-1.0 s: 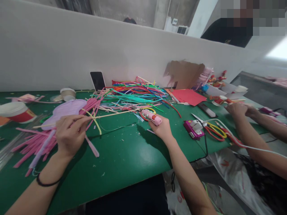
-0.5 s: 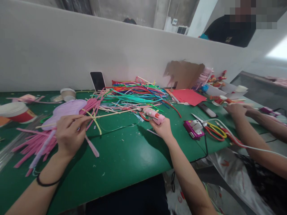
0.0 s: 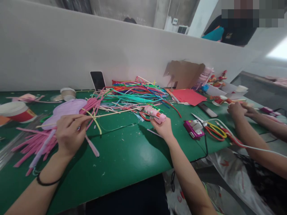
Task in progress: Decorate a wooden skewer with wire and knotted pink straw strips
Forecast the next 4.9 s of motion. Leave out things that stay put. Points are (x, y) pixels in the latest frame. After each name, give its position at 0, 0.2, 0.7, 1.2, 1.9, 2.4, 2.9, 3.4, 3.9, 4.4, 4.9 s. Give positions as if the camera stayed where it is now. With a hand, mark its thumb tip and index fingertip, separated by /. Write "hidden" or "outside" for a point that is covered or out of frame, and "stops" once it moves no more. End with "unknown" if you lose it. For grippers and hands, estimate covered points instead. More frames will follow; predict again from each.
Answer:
pink hot glue gun: (154, 114) (153, 115) (154, 115) (153, 115) (154, 115) (153, 115) (154, 115) (154, 115) (156, 113) (161, 113) (162, 113)
right hand: (151, 120)/(152, 122) (151, 120)/(152, 123) (150, 120)/(149, 121) (150, 121)/(149, 122) (151, 121)/(150, 121) (151, 122)/(148, 117) (152, 122)/(149, 119) (152, 122)/(150, 121) (153, 121)/(155, 123) (153, 118)/(157, 123) (153, 118)/(158, 123)

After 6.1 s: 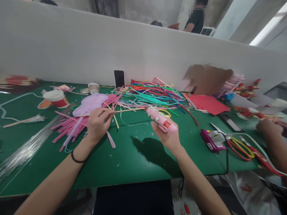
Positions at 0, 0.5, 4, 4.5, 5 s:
wooden skewer with wire loops: (120, 111) (124, 114) (106, 119) stops
pink hot glue gun: (160, 119) (143, 125) hidden hidden (129, 128)
left hand: (114, 115)/(116, 113) (116, 117)/(120, 116) (97, 122)/(102, 120) stops
right hand: (154, 124)/(153, 124) (140, 129)/(142, 130) unknown

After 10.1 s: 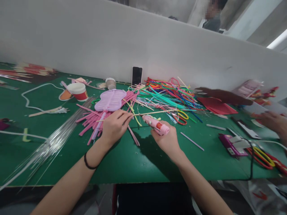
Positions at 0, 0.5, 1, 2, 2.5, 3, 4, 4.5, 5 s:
wooden skewer with wire loops: (139, 115) (140, 115) (139, 115) (140, 115) (139, 116) (140, 116) (137, 113) (139, 105) (143, 111)
pink hot glue gun: (156, 125) (156, 125) (157, 123) (156, 124) (157, 125) (157, 125) (175, 119) (189, 128) (195, 131)

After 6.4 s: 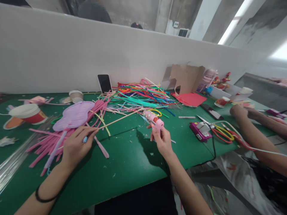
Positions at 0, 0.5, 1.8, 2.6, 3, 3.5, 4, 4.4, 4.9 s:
wooden skewer with wire loops: (108, 125) (108, 125) (109, 125) (109, 125) (109, 126) (109, 125) (109, 125) (108, 120) (124, 108)
pink hot glue gun: (153, 120) (154, 120) (155, 120) (155, 120) (155, 120) (155, 120) (167, 118) (167, 127) (168, 130)
left hand: (97, 132)/(98, 131) (96, 132)/(98, 131) (97, 132)/(98, 131) (97, 133)/(98, 132) (98, 133)/(99, 132) (98, 132)/(98, 131) (97, 132)/(97, 131) (100, 131)/(100, 130) (123, 124)/(122, 123)
right hand: (154, 128)/(149, 129) (154, 128)/(150, 129) (155, 129)/(150, 129) (155, 128)/(150, 129) (155, 128)/(150, 129) (156, 128)/(150, 129) (164, 125)/(168, 119) (168, 131)/(171, 125) (131, 123)/(129, 118)

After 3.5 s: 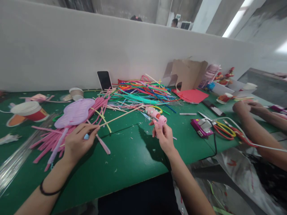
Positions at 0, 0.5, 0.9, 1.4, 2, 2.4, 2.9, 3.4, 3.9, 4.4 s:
wooden skewer with wire loops: (109, 122) (109, 122) (109, 117) (124, 104) (126, 106) (134, 99) (124, 100) (124, 99) (122, 98) (115, 104)
pink hot glue gun: (156, 116) (168, 114) (168, 124) (169, 126) stops
left hand: (98, 129)/(99, 128) (98, 129)/(98, 128) (101, 128)/(100, 127) (123, 121)/(122, 120) (126, 123)/(124, 123) (126, 124)/(124, 124) (118, 118)/(117, 117) (119, 119)/(116, 120) (121, 121)/(115, 123) (120, 120)/(114, 122)
right hand: (156, 125)/(151, 126) (165, 122)/(168, 115) (169, 127)/(172, 122) (131, 119)/(129, 115) (131, 114)/(132, 114) (124, 120)/(122, 120) (122, 124)/(121, 124) (121, 125)/(121, 124) (119, 126)/(121, 125) (122, 123)/(125, 116)

